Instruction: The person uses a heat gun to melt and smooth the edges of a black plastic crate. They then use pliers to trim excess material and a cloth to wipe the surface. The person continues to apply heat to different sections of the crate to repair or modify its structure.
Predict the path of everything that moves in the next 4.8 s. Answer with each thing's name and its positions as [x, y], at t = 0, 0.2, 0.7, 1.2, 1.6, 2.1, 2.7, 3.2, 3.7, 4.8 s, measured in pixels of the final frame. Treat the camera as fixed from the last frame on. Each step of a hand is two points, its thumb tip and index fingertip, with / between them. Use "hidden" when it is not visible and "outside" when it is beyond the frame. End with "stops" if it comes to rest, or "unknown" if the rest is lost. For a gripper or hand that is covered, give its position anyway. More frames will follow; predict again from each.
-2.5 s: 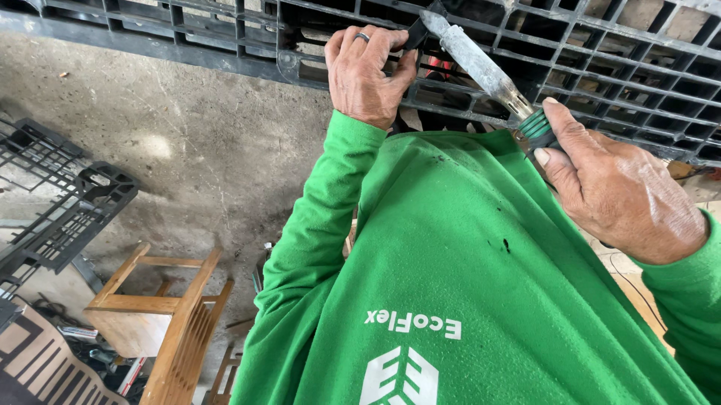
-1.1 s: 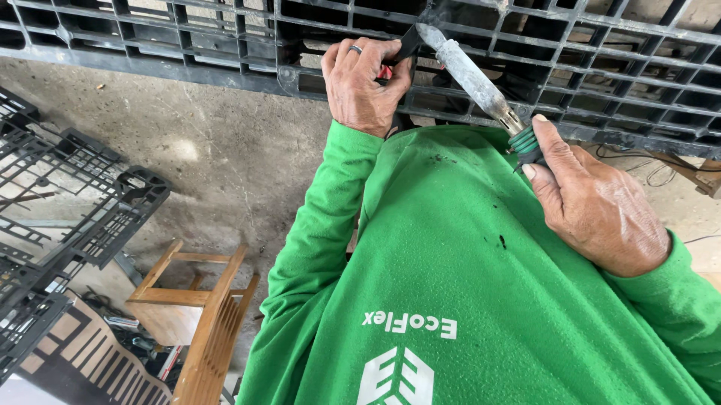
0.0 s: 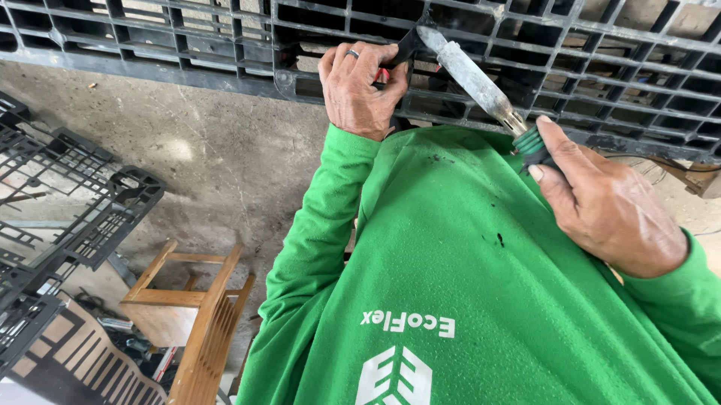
soldering iron with green and black handle: [520, 130] [527, 123] [518, 123] [515, 131] [511, 123] [503, 147] [539, 112] [551, 127] [542, 123] [533, 122]
right hand: [533, 178]/[545, 120] [542, 171]/[554, 115] [533, 170]/[545, 111] [528, 170]/[539, 112] [525, 175]/[537, 119] [511, 189]/[526, 135] [554, 158]/[562, 100] [578, 165]/[577, 109] [560, 170]/[568, 112] [552, 168]/[558, 112]

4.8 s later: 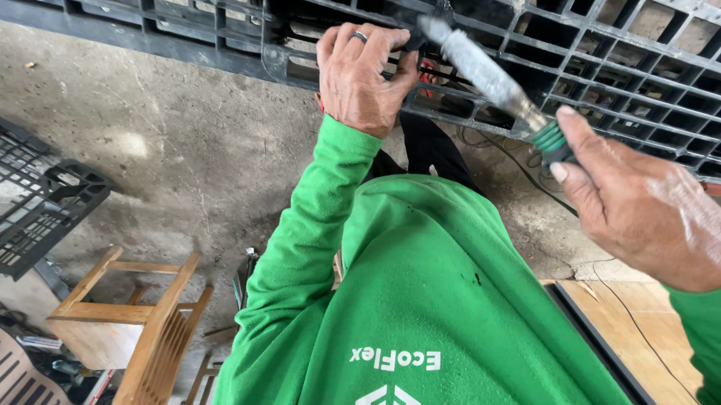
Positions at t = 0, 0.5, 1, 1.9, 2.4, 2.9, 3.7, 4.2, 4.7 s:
soldering iron with green and black handle: [540, 126] [548, 111] [552, 124] [538, 137] [534, 126] [546, 117] [537, 156] [549, 127] [552, 129]
black plastic strip: [413, 38] [414, 35] [421, 39] [421, 31] [418, 33] [427, 30] [418, 32] [469, 23] [465, 33]
left hand: [413, 55]/[403, 37] [410, 52]/[402, 36] [415, 53]/[408, 35] [416, 50]/[409, 34] [415, 50]/[408, 31] [415, 56]/[415, 29] [416, 43]/[406, 37] [460, 28]/[442, 36] [458, 30]/[443, 35]
right hand: [557, 177]/[565, 118] [571, 164]/[576, 104] [570, 173]/[580, 107] [551, 185]/[562, 126] [548, 178]/[562, 116] [557, 170]/[573, 110] [572, 187]/[542, 154] [589, 144]/[554, 156] [584, 150]/[567, 171]

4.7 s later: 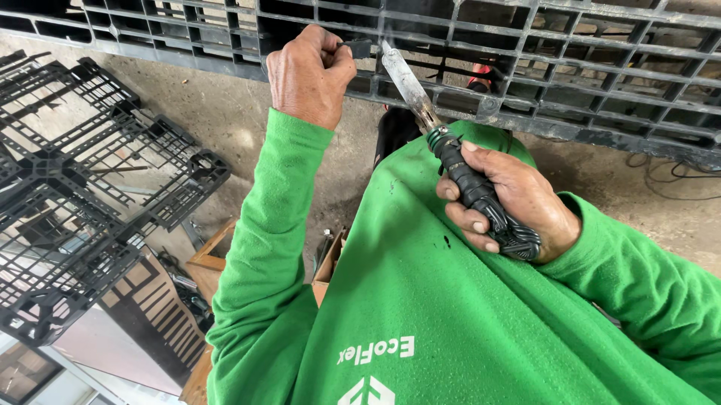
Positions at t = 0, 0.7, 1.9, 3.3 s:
soldering iron with green and black handle: [434, 129] [444, 144] [399, 131] [389, 125]
black plastic strip: [357, 48] [347, 49] [320, 40] [326, 44]
left hand: [347, 48]/[338, 54] [336, 44]/[325, 55] [328, 45]/[315, 36] [321, 61]/[324, 28]
right hand: [471, 148]/[454, 170] [476, 162]/[453, 170] [428, 148]/[419, 170] [427, 143]/[414, 194]

